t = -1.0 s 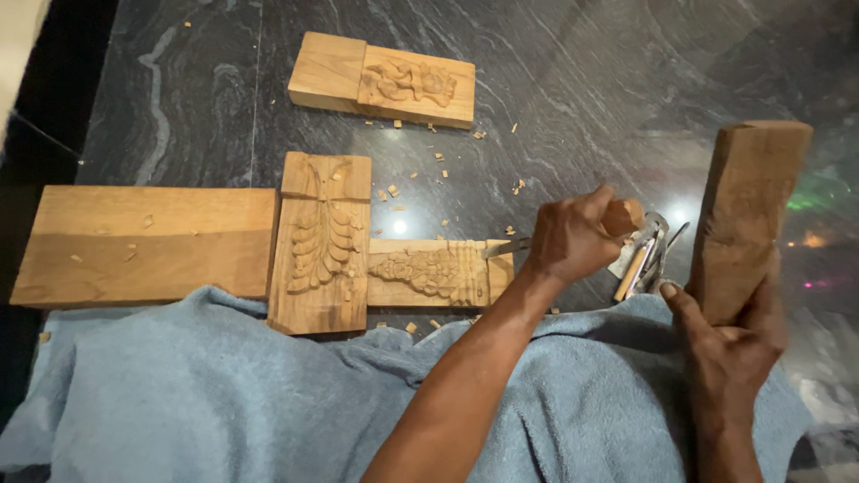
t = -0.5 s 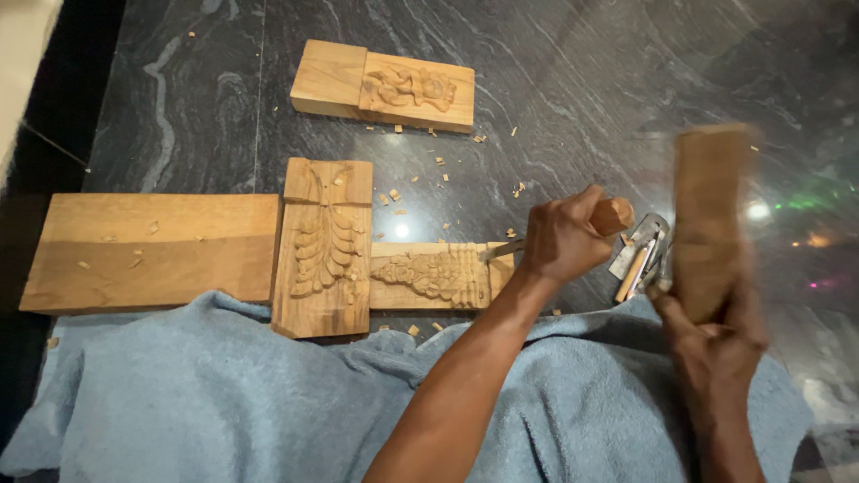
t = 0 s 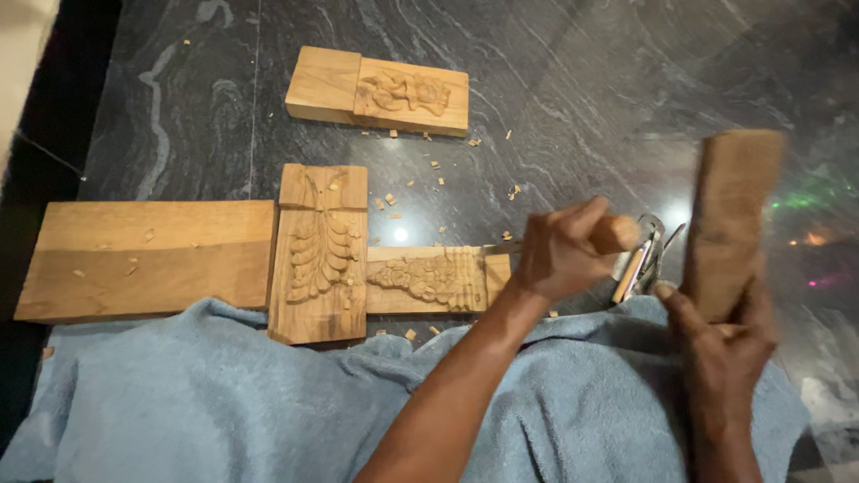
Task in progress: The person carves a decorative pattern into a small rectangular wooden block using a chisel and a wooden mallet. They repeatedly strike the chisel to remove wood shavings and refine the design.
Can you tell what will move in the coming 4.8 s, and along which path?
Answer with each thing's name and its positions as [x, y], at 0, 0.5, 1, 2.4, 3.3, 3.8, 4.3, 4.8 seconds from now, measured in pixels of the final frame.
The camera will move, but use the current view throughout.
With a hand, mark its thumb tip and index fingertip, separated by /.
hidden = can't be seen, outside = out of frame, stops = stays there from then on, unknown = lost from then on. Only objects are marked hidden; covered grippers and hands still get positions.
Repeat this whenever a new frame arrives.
chisel with round wooden handle: [561, 240] [557, 233] [556, 229] [549, 224] [555, 239] [554, 233] [558, 241] [559, 238]
dark wooden block mallet: [732, 227] [738, 232] [666, 228] [656, 216] [741, 216] [756, 205] [790, 216] [776, 217]
left hand: [627, 231]/[602, 225] [618, 216]/[599, 216] [610, 213]/[598, 206] [603, 206]/[589, 197] [610, 226]/[601, 212] [604, 220]/[595, 210] [614, 228]/[602, 218] [619, 223]/[599, 217]
right hand: [660, 288]/[718, 255] [671, 292]/[721, 259] [657, 293]/[723, 240] [633, 286]/[695, 226] [676, 277]/[725, 247] [676, 274]/[734, 250] [703, 280]/[785, 249] [692, 272]/[756, 250]

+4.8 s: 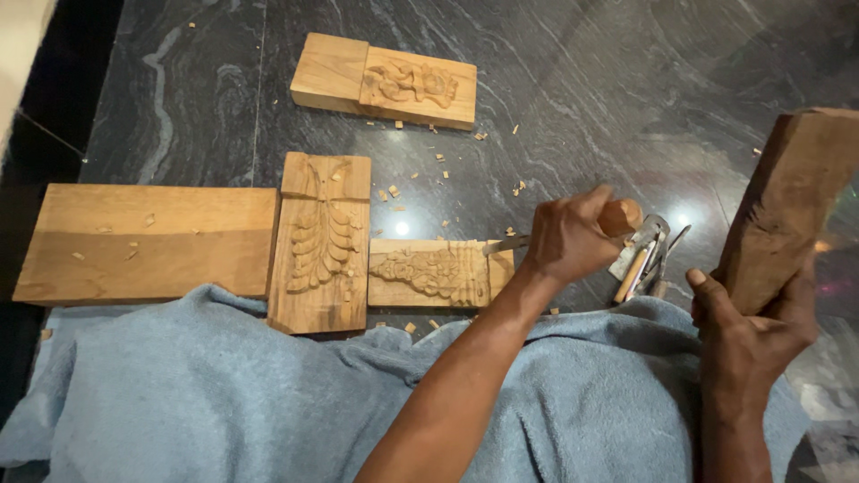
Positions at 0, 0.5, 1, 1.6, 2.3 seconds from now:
dark wooden block mallet: [784, 215] [670, 218] [665, 218] [666, 219] [744, 212]
left hand: [625, 218]/[605, 211] [608, 214]/[601, 201] [613, 213]/[601, 199] [603, 218]/[599, 200] [620, 221]/[605, 213]
right hand: [697, 268]/[762, 248] [651, 280]/[704, 238] [645, 278]/[689, 238] [644, 285]/[690, 235] [677, 274]/[730, 241]

